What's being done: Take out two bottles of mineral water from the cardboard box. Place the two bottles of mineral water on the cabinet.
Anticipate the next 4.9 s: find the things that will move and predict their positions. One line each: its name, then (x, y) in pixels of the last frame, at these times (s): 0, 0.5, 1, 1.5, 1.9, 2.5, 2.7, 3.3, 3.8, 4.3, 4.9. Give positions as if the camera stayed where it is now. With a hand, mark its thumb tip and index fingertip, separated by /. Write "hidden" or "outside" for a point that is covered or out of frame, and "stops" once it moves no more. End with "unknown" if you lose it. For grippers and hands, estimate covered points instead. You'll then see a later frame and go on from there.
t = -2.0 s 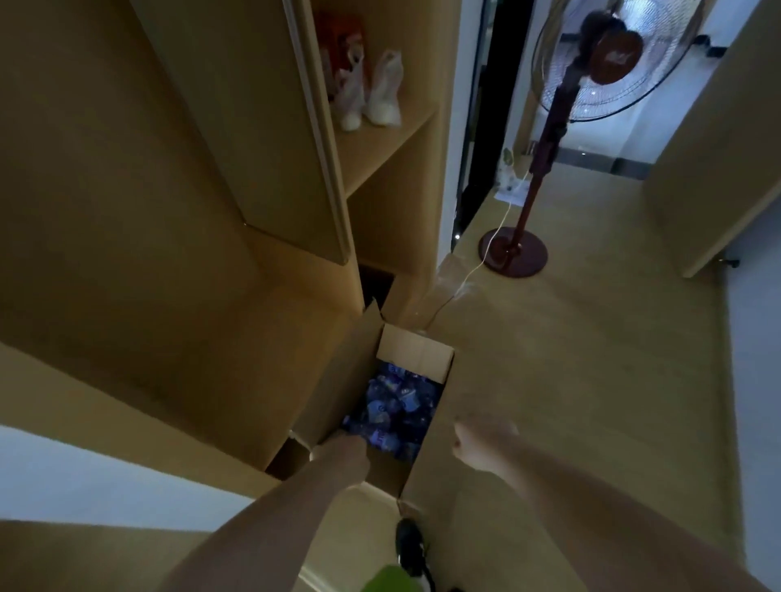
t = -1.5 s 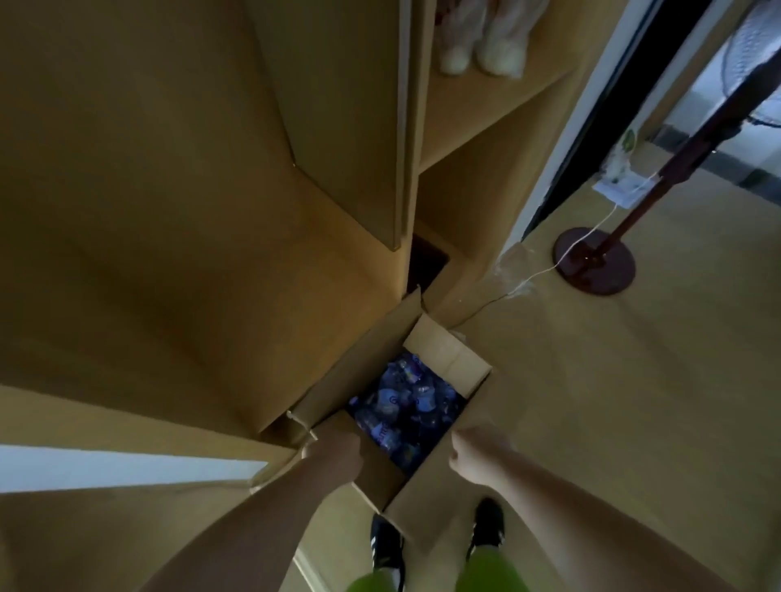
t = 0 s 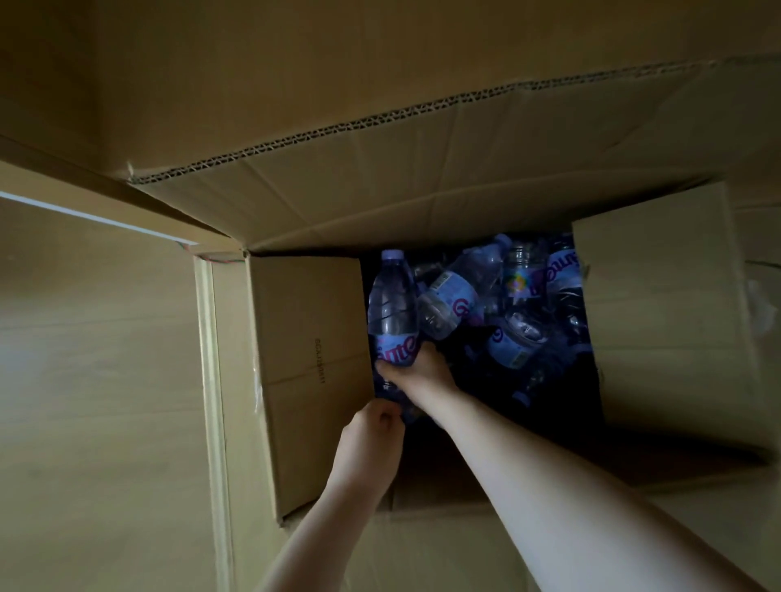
clear water bottle with blue cap and label: (394, 336) (436, 359) (418, 389) (407, 368) (392, 383) (327, 481) outside hidden hidden hidden hidden
clear water bottle with blue cap and label: (458, 290) (458, 290) (458, 290) (459, 288) (470, 305) (516, 382) (484, 521) hidden hidden hidden hidden
left hand: (388, 410)/(408, 414) (406, 375)/(415, 379) (460, 371)/(424, 365) (439, 357)/(409, 340) (423, 372)/(395, 352) (381, 466)/(329, 435) outside/(152, 576) unknown
right hand: (374, 363)/(400, 350) (437, 382)/(437, 366) (430, 435)/(428, 405) (432, 298)/(435, 304) (449, 307)/(441, 311) (478, 414)/(490, 389) outside/(473, 527) unknown

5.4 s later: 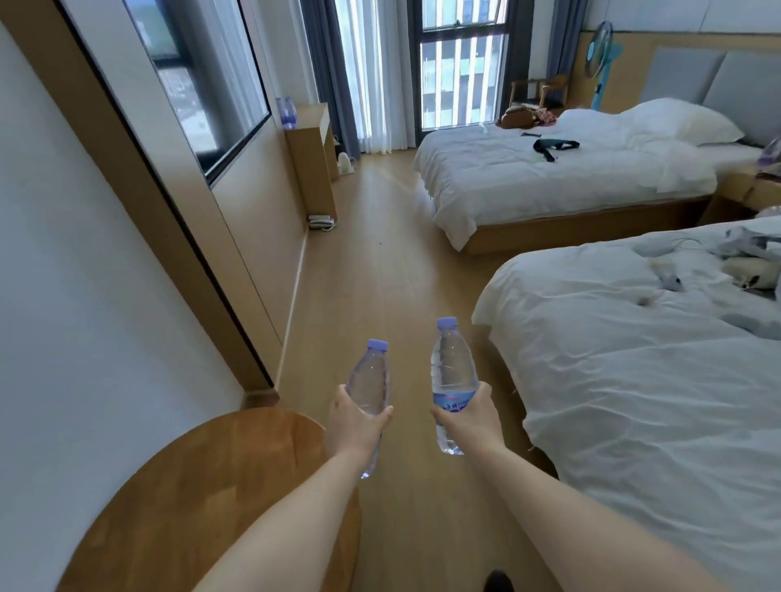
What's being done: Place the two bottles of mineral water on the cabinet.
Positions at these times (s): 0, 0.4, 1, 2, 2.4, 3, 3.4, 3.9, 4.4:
clear water bottle with blue cap and label: (366, 409) (397, 297) (364, 224) (363, 155) (340, 141) (342, 121) (336, 113) (324, 103) (316, 105)
clear water bottle with blue cap and label: (454, 387) (447, 287) (410, 208) (388, 144) (371, 136) (361, 120) (352, 112) (339, 100) (326, 103)
left hand: (390, 403)/(351, 389) (415, 293)/(385, 289) (377, 219)/(358, 222) (372, 153)/(359, 154) (347, 137)/(336, 140) (348, 119)/(339, 120) (341, 110)/(333, 112) (328, 99)/(321, 104) (319, 101)/(313, 105)
right hand: (431, 408)/(461, 388) (437, 301)/(453, 286) (404, 218)/(415, 211) (384, 149)/(392, 147) (368, 141)/(374, 139) (358, 124)/(364, 122) (350, 115)/(355, 113) (336, 103)/(341, 102) (325, 104)/(327, 105)

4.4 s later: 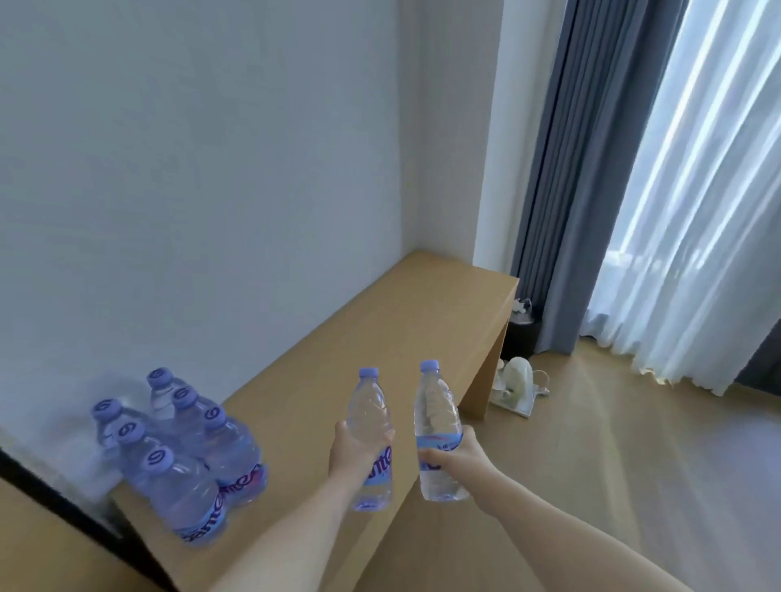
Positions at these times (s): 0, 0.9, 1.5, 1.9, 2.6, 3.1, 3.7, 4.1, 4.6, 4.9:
clear water bottle with blue cap and label: (370, 441) (276, 376) (247, 369) (233, 377) (230, 377) (232, 377) (235, 374) (235, 374) hidden hidden
clear water bottle with blue cap and label: (438, 432) (310, 360) (278, 354) (261, 356) (260, 353) (262, 354) (264, 354) (264, 354) hidden hidden
left hand: (392, 430)/(364, 426) (294, 381)/(286, 382) (263, 380)/(253, 355) (252, 377)/(221, 379) (249, 377)/(220, 381) (250, 380)/(221, 381) (268, 409)/(264, 408) (288, 520)/(294, 507) outside unknown
right hand: (415, 457)/(440, 435) (316, 386)/(311, 358) (285, 376)/(279, 356) (272, 376)/(264, 357) (270, 375)/(265, 356) (274, 373)/(268, 355) (288, 385)/(289, 384) (300, 470)/(311, 461) outside unknown

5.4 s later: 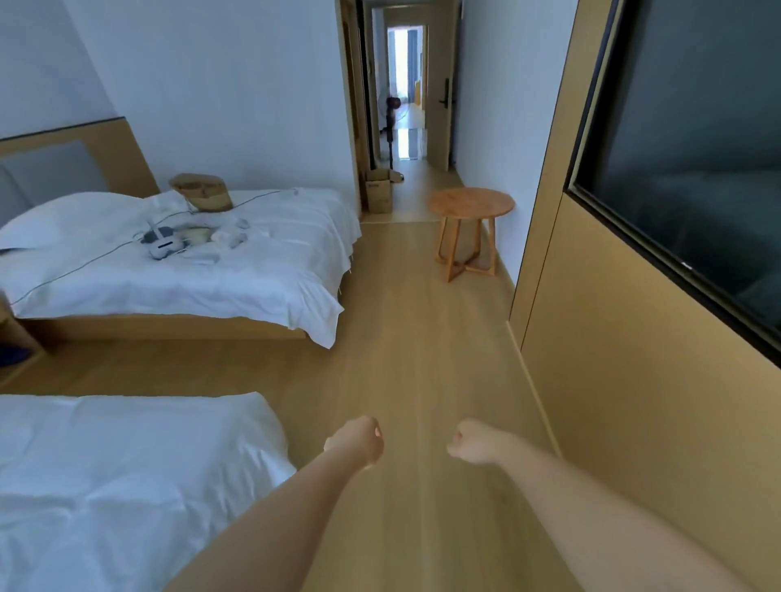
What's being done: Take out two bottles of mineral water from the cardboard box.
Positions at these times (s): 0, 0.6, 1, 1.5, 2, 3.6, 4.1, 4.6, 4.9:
left hand: (371, 433)/(380, 434) (363, 297)/(366, 303) (376, 257)/(378, 264) (395, 211)/(396, 218) (389, 184)/(389, 188) (392, 146)/(392, 150) unknown
right hand: (449, 443)/(456, 449) (404, 300)/(413, 303) (407, 257)/(413, 262) (415, 208)/(420, 213) (408, 180)/(411, 184) (405, 146)/(407, 149) unknown

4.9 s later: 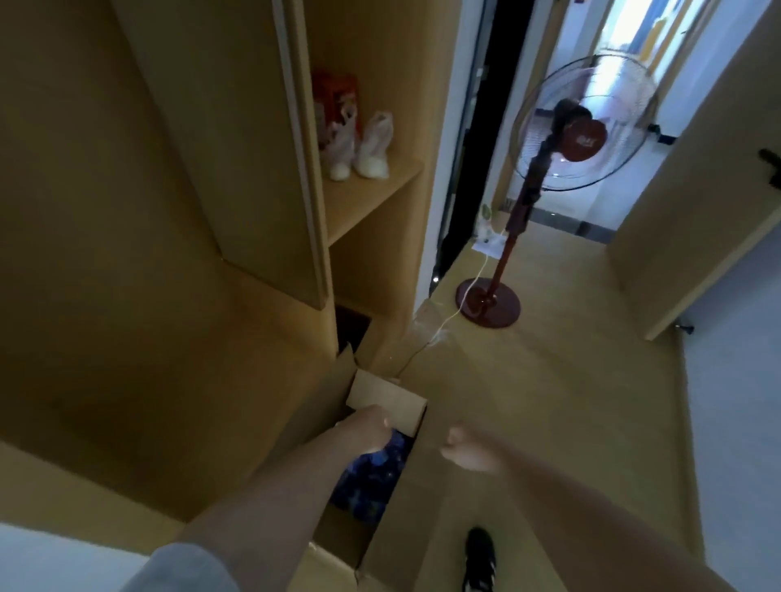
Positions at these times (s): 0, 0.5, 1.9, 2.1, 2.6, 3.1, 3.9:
clear water bottle with blue cap and label: hidden hidden (378, 455) (371, 447) (364, 443) (354, 454) (352, 474)
clear water bottle with blue cap and label: hidden hidden (347, 439) (347, 439) (347, 439) (347, 439) (358, 467)
left hand: (379, 426)/(379, 435) (365, 401)/(374, 400) (365, 483)/(369, 478) (364, 476)/(367, 474) (341, 443)/(363, 439) (354, 437)/(348, 452) (357, 463)/(345, 475)
right hand: (440, 444)/(446, 453) (416, 382)/(427, 371) (362, 454)/(382, 438) (363, 453)/(376, 439) (370, 447)/(367, 425) (368, 469)/(359, 458) (357, 473)/(338, 461)

